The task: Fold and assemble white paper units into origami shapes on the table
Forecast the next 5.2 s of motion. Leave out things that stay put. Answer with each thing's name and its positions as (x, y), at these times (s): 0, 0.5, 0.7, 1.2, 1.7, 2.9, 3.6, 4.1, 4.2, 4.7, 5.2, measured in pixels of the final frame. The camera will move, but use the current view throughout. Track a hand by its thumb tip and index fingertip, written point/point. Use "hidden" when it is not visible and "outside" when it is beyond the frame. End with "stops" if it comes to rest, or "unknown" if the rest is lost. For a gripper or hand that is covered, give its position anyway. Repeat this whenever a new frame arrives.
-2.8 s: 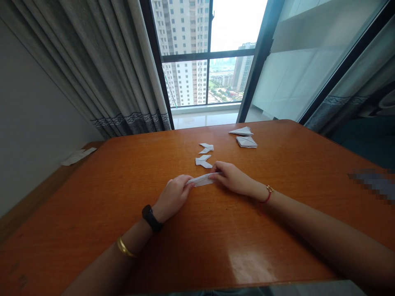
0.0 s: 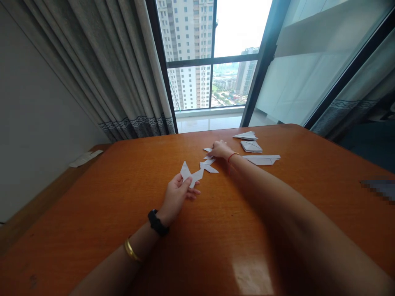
white paper butterfly: (191, 176) (193, 176) (200, 181) (204, 184) (192, 175) (206, 184) hidden hidden hidden hidden hidden
white paper butterfly: (209, 152) (223, 173) (214, 182) (210, 183) (193, 174) (206, 184) hidden hidden hidden hidden hidden
white paper butterfly: (208, 166) (208, 166) (208, 166) (208, 166) (210, 200) (206, 184) (210, 190) (211, 192) (211, 194) (210, 192) (213, 191)
left hand: (194, 176)/(192, 177) (196, 178)/(195, 181) (205, 186)/(205, 191) (207, 189)/(207, 192) (195, 179)/(194, 181) (208, 188)/(210, 190) (208, 196)/(207, 194) (207, 199)/(204, 203) (207, 198)/(205, 203) (203, 196)/(205, 199) (208, 198)/(205, 204)
right hand: (205, 156)/(210, 151) (218, 173)/(225, 174) (217, 185)/(219, 185) (215, 186)/(219, 184) (213, 202)/(208, 189) (218, 193)/(214, 192) (217, 191)/(218, 194) (217, 197)/(215, 197) (217, 197)/(216, 198) (214, 194)/(214, 190) (217, 192)/(216, 194)

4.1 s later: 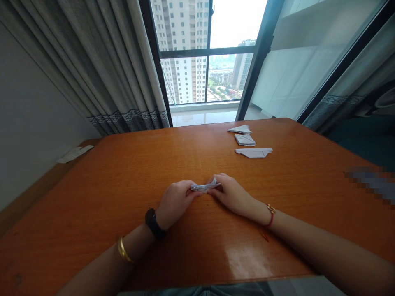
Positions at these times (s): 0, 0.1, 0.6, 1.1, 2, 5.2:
white paper butterfly: (205, 186) (205, 187) (203, 186) (206, 185) (206, 195) (261, 172)
left hand: (201, 192)/(197, 197) (200, 192)/(199, 196) (197, 190)/(199, 193) (201, 191)/(199, 198) (207, 202)/(206, 191) unknown
right hand: (211, 190)/(209, 190) (210, 190)/(209, 191) (208, 188)/(207, 184) (210, 186)/(209, 187) (210, 197)/(207, 197) (258, 167)/(257, 164)

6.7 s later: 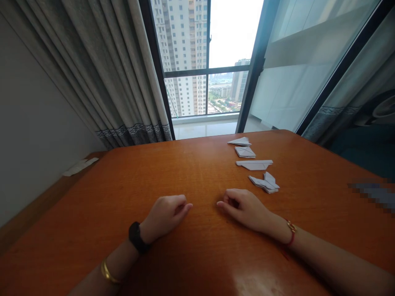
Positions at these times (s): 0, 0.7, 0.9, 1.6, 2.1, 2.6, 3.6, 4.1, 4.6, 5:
left hand: (189, 205)/(178, 213) (190, 206)/(180, 215) (190, 207)/(180, 216) (192, 210)/(185, 217) stops
right hand: (219, 203)/(231, 209) (218, 210)/(228, 214) (218, 211)/(227, 215) (217, 210)/(228, 215) (217, 210)/(228, 215) stops

